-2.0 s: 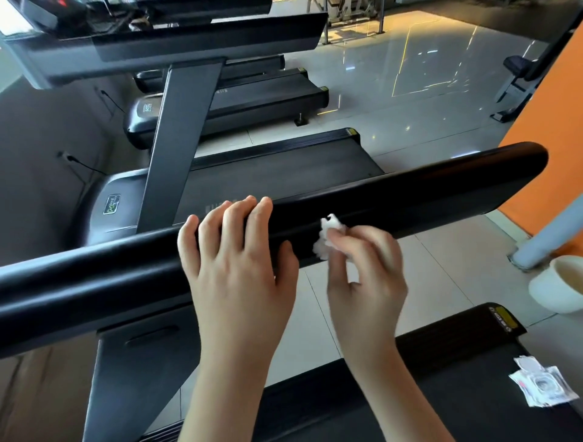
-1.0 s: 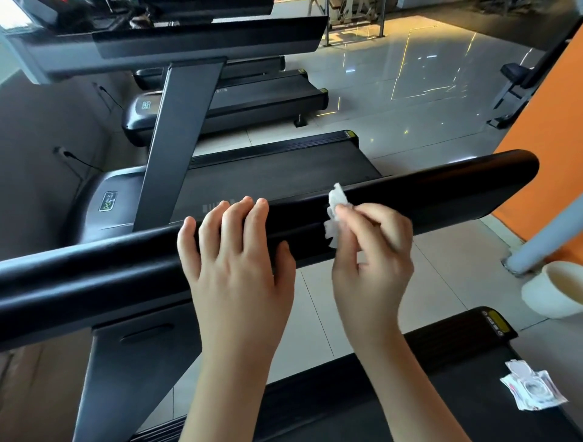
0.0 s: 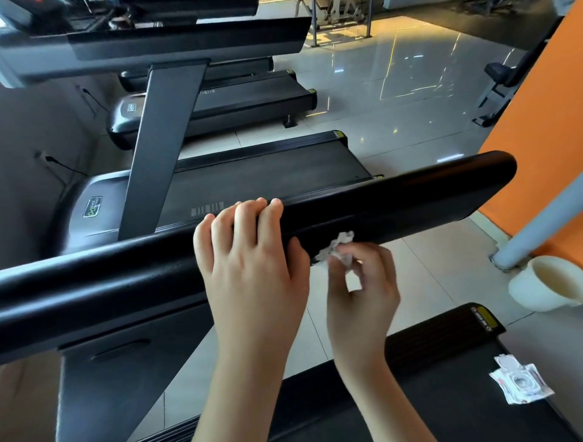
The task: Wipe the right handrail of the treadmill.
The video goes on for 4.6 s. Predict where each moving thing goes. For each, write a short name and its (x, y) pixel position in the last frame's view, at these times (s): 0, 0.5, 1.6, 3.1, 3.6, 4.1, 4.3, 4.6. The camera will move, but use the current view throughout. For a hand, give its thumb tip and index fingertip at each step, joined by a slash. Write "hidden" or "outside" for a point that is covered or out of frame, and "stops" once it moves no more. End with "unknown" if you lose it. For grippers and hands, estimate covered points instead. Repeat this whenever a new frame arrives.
crumpled white wet wipe: (336, 249) (366, 225) (389, 207) (363, 200) (393, 194) (373, 232) (407, 225) (417, 191)
left hand: (281, 237)/(268, 207) (281, 238)/(268, 207) (304, 229)/(291, 200) (307, 231)/(292, 202) (334, 224)/(319, 195) stops
right hand: (343, 254)/(341, 252) (373, 234)/(371, 221) (402, 210)/(395, 201) (382, 184)/(373, 200) (419, 178)/(403, 195) (387, 231)/(384, 228) (413, 226)/(411, 222) (438, 185)/(427, 178)

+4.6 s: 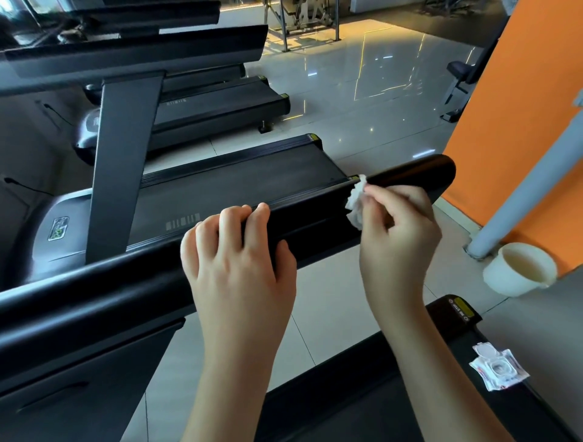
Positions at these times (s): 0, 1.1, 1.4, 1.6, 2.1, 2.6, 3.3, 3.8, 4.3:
crumpled white wet wipe: (356, 201) (358, 222) (373, 228) (352, 236) (389, 185) (378, 187) (396, 184) (382, 231) (401, 221)
left hand: (269, 241)/(253, 210) (304, 229)/(291, 200) (302, 229)/(290, 201) (302, 229)/(288, 200) (310, 221)/(285, 199) (310, 222)/(286, 199) (368, 206)/(335, 183) (347, 204)/(337, 183) (351, 204)/(337, 185)
right hand: (375, 195)/(365, 188) (368, 223)/(363, 226) (380, 230)/(378, 231) (365, 232)/(362, 234) (408, 185)/(396, 180) (398, 184)/(383, 180) (413, 174)/(402, 169) (392, 222)/(379, 222) (410, 212)/(399, 217)

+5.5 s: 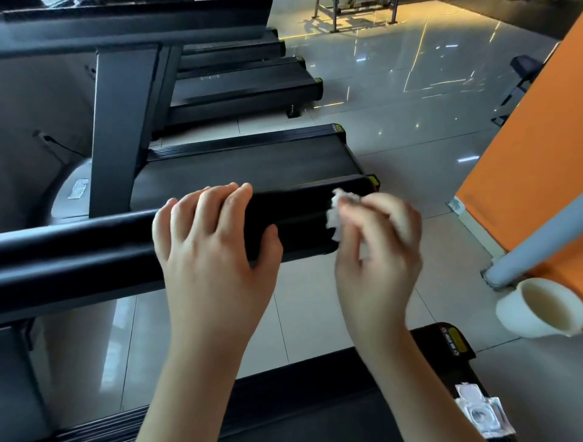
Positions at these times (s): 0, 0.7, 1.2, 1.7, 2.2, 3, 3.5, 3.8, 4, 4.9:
crumpled white wet wipe: (338, 211) (334, 251) (359, 200) (349, 181) (347, 176) (322, 179) (324, 181) (328, 182) (329, 178) (324, 176)
left hand: (261, 222)/(240, 192) (262, 220)/(236, 189) (262, 221)/(237, 191) (266, 216)/(238, 194) (316, 207)/(249, 197) (324, 199)/(246, 197) (326, 196)/(251, 199) (319, 185)/(249, 196) (315, 194)/(250, 196) (320, 192)/(259, 178)
right hand: (355, 204)/(343, 207) (343, 246)/(334, 244) (379, 196)/(369, 187) (360, 171)/(347, 182) (350, 163)/(349, 181) (323, 176)/(315, 177) (318, 182)/(317, 180) (322, 189)/(324, 177) (323, 189)/(329, 170) (316, 175)/(316, 174)

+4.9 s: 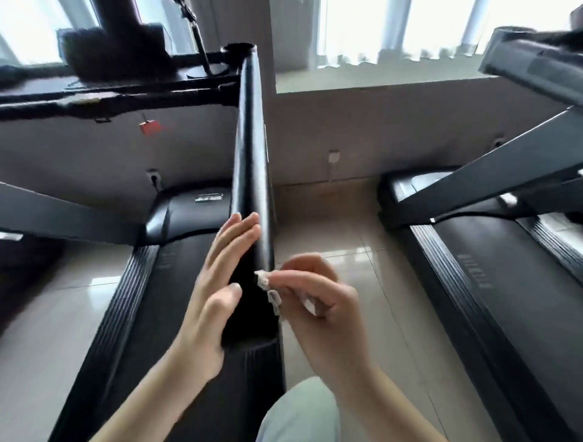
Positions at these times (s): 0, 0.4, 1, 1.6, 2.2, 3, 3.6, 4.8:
crumpled white wet wipe: (269, 291) (259, 332) (277, 301) (281, 298) (279, 309) (273, 323) (262, 320) (259, 304)
left hand: (245, 283)/(267, 229) (239, 292)/(256, 233) (235, 307)/(245, 237) (233, 299)/(247, 247) (237, 330)/(229, 290) (227, 340)/(222, 301) (208, 355)/(213, 312) (221, 346)/(220, 319)
right hand: (270, 281)/(260, 275) (263, 325)/(252, 321) (273, 286)/(260, 283) (275, 297)/(277, 296) (280, 309)/(274, 303) (271, 317)/(264, 312) (262, 307)/(249, 307) (262, 295)/(254, 291)

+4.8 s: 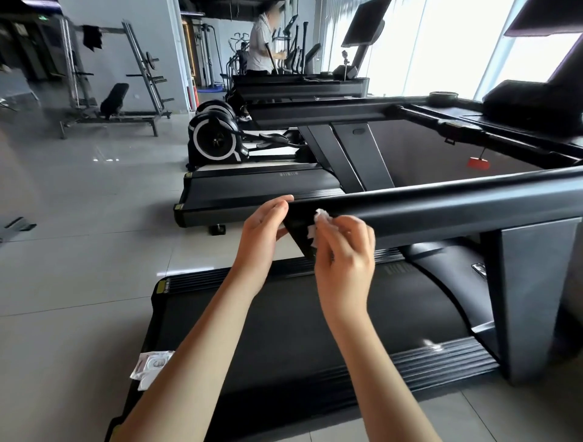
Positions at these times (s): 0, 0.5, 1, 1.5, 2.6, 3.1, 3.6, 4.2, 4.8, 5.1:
crumpled white wet wipe: (318, 226) (330, 249) (340, 238) (350, 209) (363, 242) (372, 228) (381, 208) (378, 207) (378, 238) (384, 241)
left hand: (284, 204)/(298, 200) (295, 205)/(300, 198) (292, 207)/(299, 195) (287, 209)/(298, 197) (326, 217)/(316, 199) (325, 219)/(318, 200) (330, 220)/(317, 199) (332, 224)/(316, 199) (335, 225)/(315, 197) (338, 232)/(312, 196)
right hand: (325, 227)/(324, 218) (336, 248)/(332, 245) (346, 239)/(341, 232) (358, 207)/(353, 197) (369, 245)/(366, 236) (380, 225)/(374, 222) (389, 202)/(383, 195) (383, 204)/(381, 194) (383, 235)/(376, 237) (388, 241)/(383, 241)

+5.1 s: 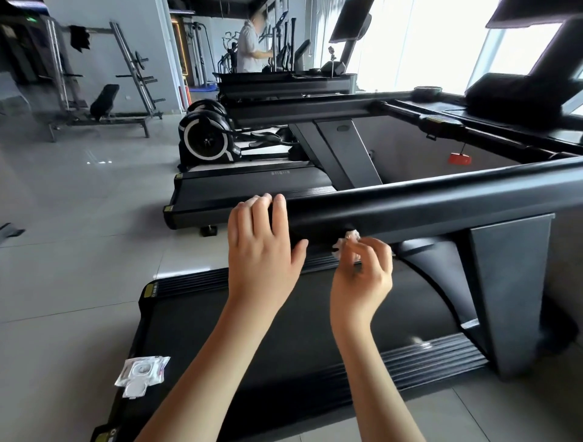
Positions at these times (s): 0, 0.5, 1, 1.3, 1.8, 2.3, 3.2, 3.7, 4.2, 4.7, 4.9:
crumpled white wet wipe: (346, 243) (342, 216) (366, 206) (368, 214) (381, 226) (385, 208) (412, 231) (417, 206) (451, 203) (445, 222) (457, 201)
left hand: (296, 236)/(268, 199) (295, 236)/(268, 198) (295, 236)/(276, 197) (295, 236)/(276, 198) (310, 231)/(290, 195) (339, 231)/(324, 198) (351, 232)/(345, 193) (357, 230)/(345, 193) (361, 228)/(350, 192) (377, 220)/(363, 189) (386, 222)/(363, 191)
right hand: (350, 243)/(345, 244) (352, 215)/(346, 206) (373, 199)/(370, 191) (377, 208)/(371, 203) (390, 224)/(380, 223) (395, 208)/(389, 199) (418, 228)/(411, 230) (424, 203)/(417, 200) (460, 199)/(451, 201) (454, 219)/(443, 222) (468, 197)/(458, 193)

